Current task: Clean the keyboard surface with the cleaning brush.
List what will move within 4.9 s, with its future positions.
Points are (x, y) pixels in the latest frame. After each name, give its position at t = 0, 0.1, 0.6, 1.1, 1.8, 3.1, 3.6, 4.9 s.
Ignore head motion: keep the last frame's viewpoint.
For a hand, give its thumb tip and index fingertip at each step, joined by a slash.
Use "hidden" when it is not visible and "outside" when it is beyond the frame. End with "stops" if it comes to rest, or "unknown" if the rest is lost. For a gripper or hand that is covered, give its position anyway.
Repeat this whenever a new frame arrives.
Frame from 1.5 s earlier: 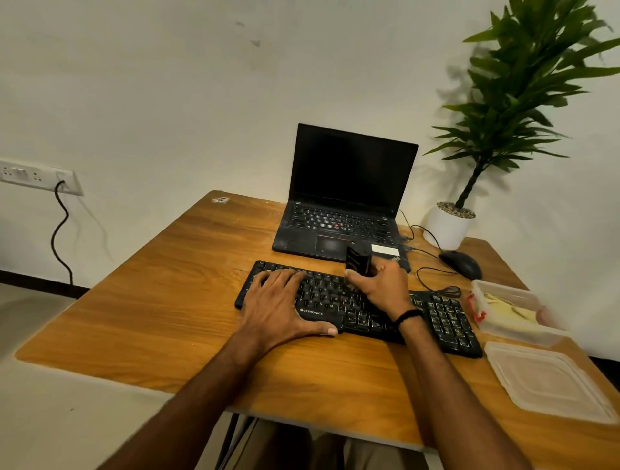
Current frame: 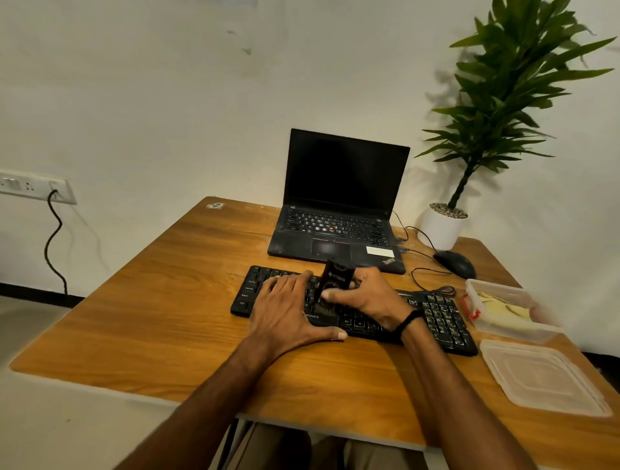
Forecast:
black cleaning brush: (334, 284) (350, 267) (354, 279) (349, 284) (365, 287) (350, 268) (347, 266) (356, 260)
left hand: (346, 332)/(310, 270) (346, 333)/(309, 271) (345, 332)/(308, 271) (345, 331)/(308, 272) (344, 331)/(307, 272) (344, 330)/(309, 273) (345, 330)/(309, 273) (368, 334)/(327, 274)
right hand: (326, 295)/(330, 279) (336, 282)/(346, 268) (340, 291)/(350, 279) (338, 296)/(344, 283) (352, 301)/(357, 287) (340, 282)/(343, 266) (336, 276)/(342, 261) (345, 269)/(353, 262)

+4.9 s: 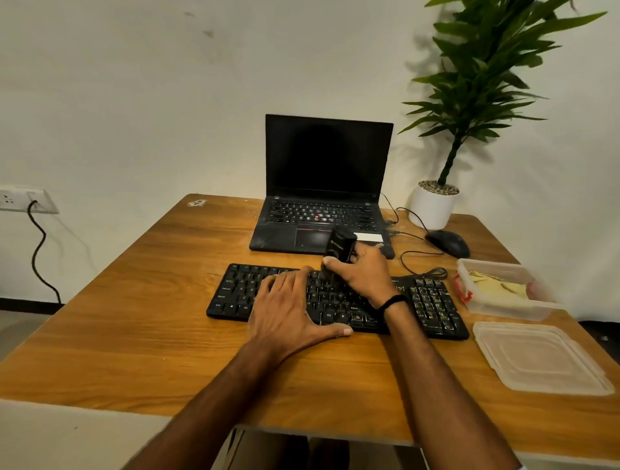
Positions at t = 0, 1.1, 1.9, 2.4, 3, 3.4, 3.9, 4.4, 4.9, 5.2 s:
black cleaning brush: (338, 249) (347, 244) (325, 259) (332, 277) (353, 266) (353, 263) (323, 284) (334, 280) (353, 276) (351, 293)
right hand: (327, 259)/(336, 251) (334, 254)/(343, 248) (318, 268)/(324, 257) (327, 288)/(330, 272) (342, 281)/(347, 267) (342, 282)/(349, 264) (318, 299)/(318, 281) (328, 292)/(329, 278) (341, 291)/(345, 278) (345, 308)/(345, 293)

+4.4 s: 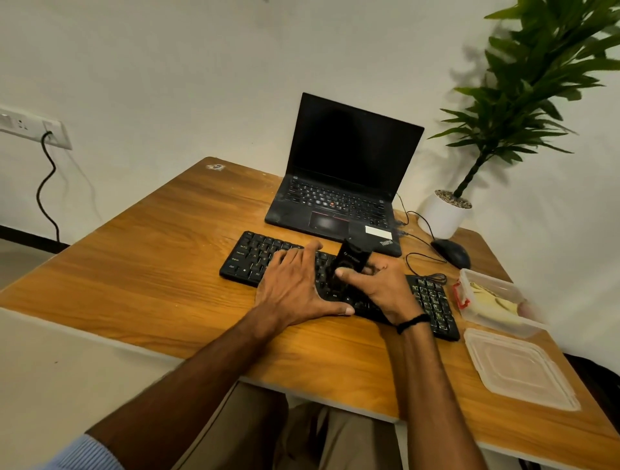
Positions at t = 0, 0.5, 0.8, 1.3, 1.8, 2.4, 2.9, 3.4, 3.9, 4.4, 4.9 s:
black cleaning brush: (348, 264) (367, 263) (363, 278) (372, 287) (383, 288) (411, 265) (373, 263) (381, 265) (381, 263) (373, 252) (351, 254)
left hand: (355, 308)/(319, 244) (354, 309)/(320, 245) (354, 310)/(319, 245) (354, 310)/(320, 247) (354, 309)/(321, 248) (356, 312)/(321, 250) (371, 310)/(339, 247) stops
right hand: (340, 274)/(343, 261) (353, 275)/(359, 263) (355, 291)/(356, 277) (365, 301)/(364, 283) (376, 302)/(376, 284) (398, 270)/(405, 262) (366, 276)/(369, 264) (372, 276)/(374, 265) (373, 276)/(375, 264) (364, 265)/(369, 251) (344, 264)/(347, 252)

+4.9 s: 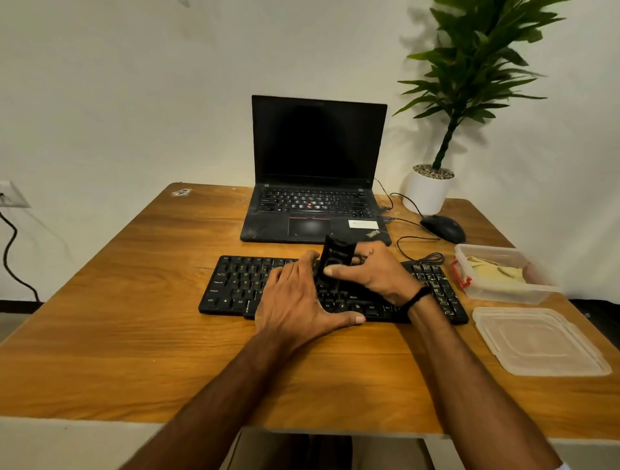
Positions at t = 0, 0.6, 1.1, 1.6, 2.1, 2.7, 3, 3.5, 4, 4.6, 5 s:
black cleaning brush: (335, 258) (330, 238) (349, 232) (393, 222) (386, 238) (393, 234) (380, 235) (365, 238) (349, 240) (379, 234) (377, 235)
black external keyboard: (332, 290) (334, 289) (334, 289) (334, 290) (318, 290) (314, 290) stops
left hand: (366, 314)/(317, 251) (364, 313)/(294, 232) (365, 313)/(296, 234) (364, 310)/(299, 242) (341, 310)/(284, 251) (371, 321)/(320, 252) stops
right hand: (330, 271)/(331, 257) (315, 253)/(322, 240) (336, 240)/(344, 231) (377, 215)/(384, 223) (374, 243)/(391, 224) (381, 240)/(398, 221) (369, 240)/(381, 231) (357, 245)/(367, 237) (338, 246)/(347, 246) (366, 243)/(379, 235) (364, 243)/(376, 241)

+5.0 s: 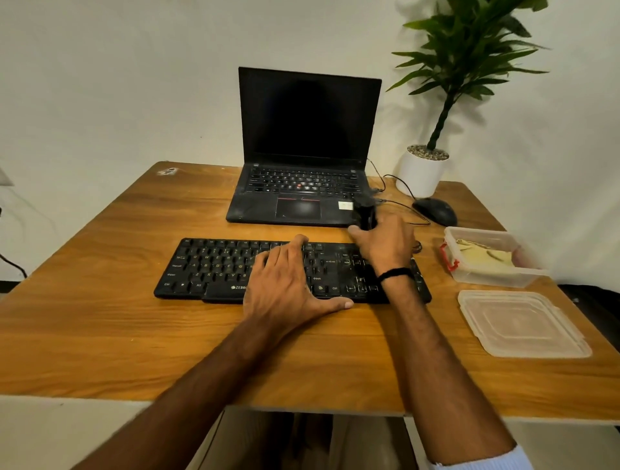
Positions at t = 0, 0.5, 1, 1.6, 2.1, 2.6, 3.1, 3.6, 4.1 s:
black cleaning brush: (364, 216) (375, 218) (342, 226) (321, 240) (346, 238) (353, 255) (362, 250) (365, 254) (364, 261)
left hand: (354, 301)/(302, 235) (347, 301)/(302, 238) (335, 299)/(293, 236) (335, 299)/(287, 227) (337, 298)/(292, 234) (350, 303)/(306, 236) stops
right hand: (350, 224)/(363, 222) (362, 221)/(373, 213) (329, 239)/(339, 223) (314, 257)/(316, 233) (335, 256)/(340, 235) (345, 271)/(346, 253) (353, 268)/(355, 249) (359, 271)/(360, 253) (357, 269)/(358, 256)

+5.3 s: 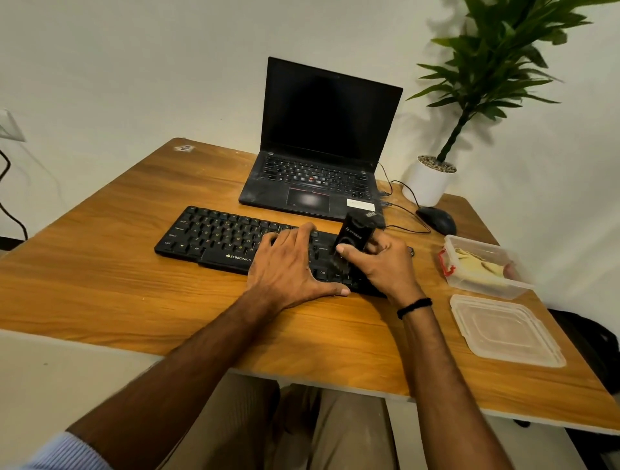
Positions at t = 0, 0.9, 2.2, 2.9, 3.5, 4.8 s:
black cleaning brush: (353, 237) (345, 247) (370, 229) (370, 222) (373, 219) (354, 217)
right hand: (341, 249)/(349, 234) (339, 265)/(339, 243) (363, 234)/(365, 228) (357, 239)/(362, 224) (356, 232)/(365, 218) (340, 225)/(350, 215)

